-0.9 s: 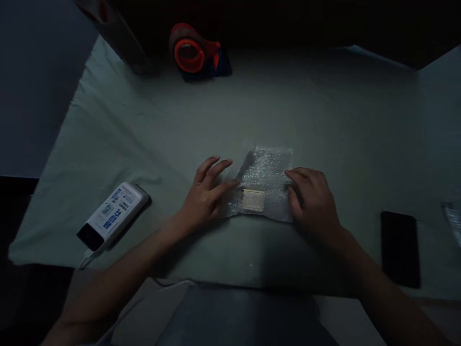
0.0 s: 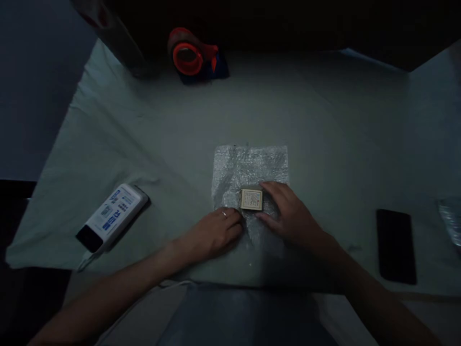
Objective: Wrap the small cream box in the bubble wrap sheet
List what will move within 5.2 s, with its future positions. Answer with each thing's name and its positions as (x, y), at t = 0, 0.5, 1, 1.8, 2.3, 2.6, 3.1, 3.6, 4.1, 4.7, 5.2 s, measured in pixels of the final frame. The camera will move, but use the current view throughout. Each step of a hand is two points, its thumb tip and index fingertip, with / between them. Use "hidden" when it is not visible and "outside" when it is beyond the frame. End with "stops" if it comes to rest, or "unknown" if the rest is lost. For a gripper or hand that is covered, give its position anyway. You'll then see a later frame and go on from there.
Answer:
small cream box: (251, 200) (276, 203) (266, 265) (252, 185) (253, 183) (254, 184) (254, 184) (254, 184) (254, 184) (251, 184) (250, 184)
clear bubble wrap sheet: (251, 188) (251, 186) (249, 183) (251, 183) (251, 185) (251, 184) (250, 181) (251, 166) stops
left hand: (240, 236)/(240, 233) (250, 235)/(257, 214) (252, 221)/(264, 205) (257, 222)/(264, 215) (263, 239)/(266, 217) (261, 237)/(266, 215) (251, 224)/(251, 221) (249, 178)/(246, 182) (249, 174)/(243, 178) (248, 167)/(242, 173) (224, 174)/(220, 175)
right hand: (260, 211)/(259, 187) (276, 218)/(278, 195) (280, 267)/(261, 252) (255, 194)/(250, 177) (254, 193)/(251, 175) (254, 195)/(250, 176) (274, 238)/(273, 217) (275, 178)/(275, 184) (271, 176)/(273, 184) (256, 195)/(250, 189) (255, 194)/(248, 185)

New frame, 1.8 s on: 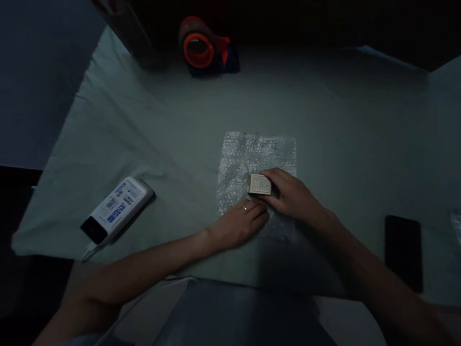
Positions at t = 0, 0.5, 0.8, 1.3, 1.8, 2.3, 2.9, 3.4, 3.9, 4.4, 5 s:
clear bubble wrap sheet: (257, 183) (257, 184) (257, 183) (257, 180) (260, 165) (258, 165) (259, 165) (256, 166) (257, 166) (258, 166) (270, 164)
left hand: (263, 222)/(269, 215) (268, 240)/(271, 217) (265, 237)/(272, 216) (257, 224)/(257, 220) (257, 177)/(253, 181) (257, 173)/(250, 177) (257, 166)/(249, 172) (231, 171)/(226, 172) (236, 177)/(222, 153) (243, 181)/(222, 183) (253, 173)/(251, 189)
right hand: (262, 194)/(257, 176) (261, 193)/(258, 174) (260, 194)/(257, 175) (280, 239)/(280, 218) (284, 179)/(283, 185) (279, 176)/(280, 184) (263, 195)/(258, 188) (262, 194)/(255, 184) stops

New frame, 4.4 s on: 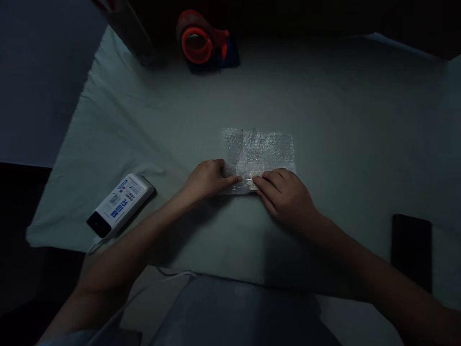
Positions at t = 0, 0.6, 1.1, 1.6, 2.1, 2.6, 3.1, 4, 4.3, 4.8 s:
small cream box: (256, 181) (256, 180) (263, 182) (263, 180) (265, 180) (265, 180) (264, 180) (256, 184) stops
clear bubble wrap sheet: (257, 162) (269, 161) (271, 160) (271, 164) (270, 163) (270, 163) (268, 160) (254, 162) stops
left hand: (242, 178)/(221, 180) (252, 170)/(249, 186) (259, 190)/(266, 183) (260, 192)/(263, 188) (260, 192)/(263, 188) (259, 191)/(263, 181) (261, 192)/(264, 176) (262, 190)/(265, 173) (261, 191)/(267, 171) (262, 192)/(272, 173)
right hand: (262, 190)/(253, 179) (262, 189)/(252, 180) (271, 195)/(260, 189) (311, 187)/(309, 181) (286, 181)/(295, 167) (284, 182)/(288, 186) (277, 178)/(285, 185) (270, 194)/(259, 183) (267, 198)/(261, 190) (265, 195)/(256, 197)

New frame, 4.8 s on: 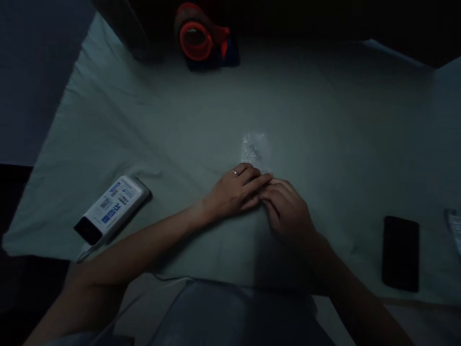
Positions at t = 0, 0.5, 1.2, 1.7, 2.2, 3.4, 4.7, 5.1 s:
small cream box: (258, 185) (257, 187) (258, 187) (258, 187) (258, 186) (256, 162) (251, 142) (260, 146)
clear bubble wrap sheet: (256, 161) (257, 167) (258, 169) (255, 160) (255, 161) (255, 160) (251, 141) (260, 145)
left hand: (262, 195)/(273, 176) (259, 162)/(256, 164) (256, 161)/(256, 159) (261, 199)/(273, 181) (262, 202)/(268, 175) (253, 174)/(255, 152) (251, 156)/(248, 152) (254, 167)/(259, 153)
right hand: (266, 199)/(257, 201) (264, 199)/(258, 190) (266, 201)/(255, 191) (267, 203)/(257, 192) (270, 196)/(259, 185) (256, 171)/(254, 163) (256, 142)/(253, 130) (258, 149)/(260, 137)

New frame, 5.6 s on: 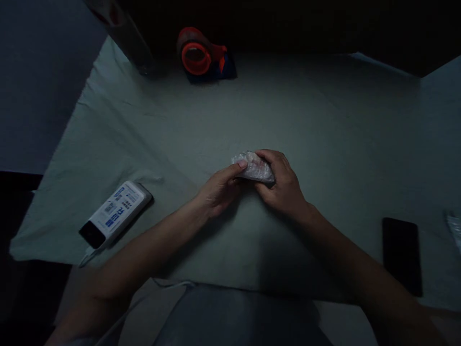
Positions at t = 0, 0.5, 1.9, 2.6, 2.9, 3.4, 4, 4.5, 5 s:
small cream box: (254, 168) (254, 181) (256, 201) (255, 201) (258, 201) (258, 201) (258, 201) (269, 195) (307, 197)
clear bubble wrap sheet: (254, 167) (253, 179) (259, 193) (261, 184) (260, 185) (258, 183) (255, 194) (253, 192) (247, 186)
left hand: (245, 161)/(253, 162) (258, 191)/(252, 160) (262, 215)/(259, 170) (243, 202)/(246, 174) (234, 186)/(239, 171) (235, 188)/(244, 175) (252, 247)/(255, 243) (266, 264)/(281, 244) (264, 251)/(276, 232)
right hand: (259, 179)/(253, 154) (262, 201)/(267, 170) (268, 170)/(265, 171) (282, 166)/(287, 151) (281, 190)/(283, 169) (283, 197)/(280, 172) (275, 230)/(278, 225) (269, 202)/(270, 186) (305, 203)/(308, 185)

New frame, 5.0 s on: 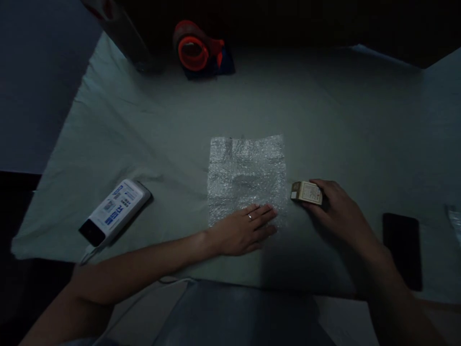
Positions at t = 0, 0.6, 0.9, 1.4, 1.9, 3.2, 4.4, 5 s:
small cream box: (308, 193) (258, 187) stops
clear bubble wrap sheet: (246, 183) (255, 184) (255, 184) (255, 183) (258, 172) stops
left hand: (264, 247)/(276, 229) (272, 248)/(285, 233) (266, 245)/(282, 229) (262, 234)/(262, 233) (248, 196)/(250, 196) (228, 167)/(227, 158) (240, 176)/(227, 181) (238, 177)/(224, 166)
right hand: (306, 200)/(308, 181) (258, 196)/(255, 180) (259, 196)/(256, 182) (273, 236)/(279, 228) (286, 196)/(284, 202) (261, 196)/(251, 182) stops

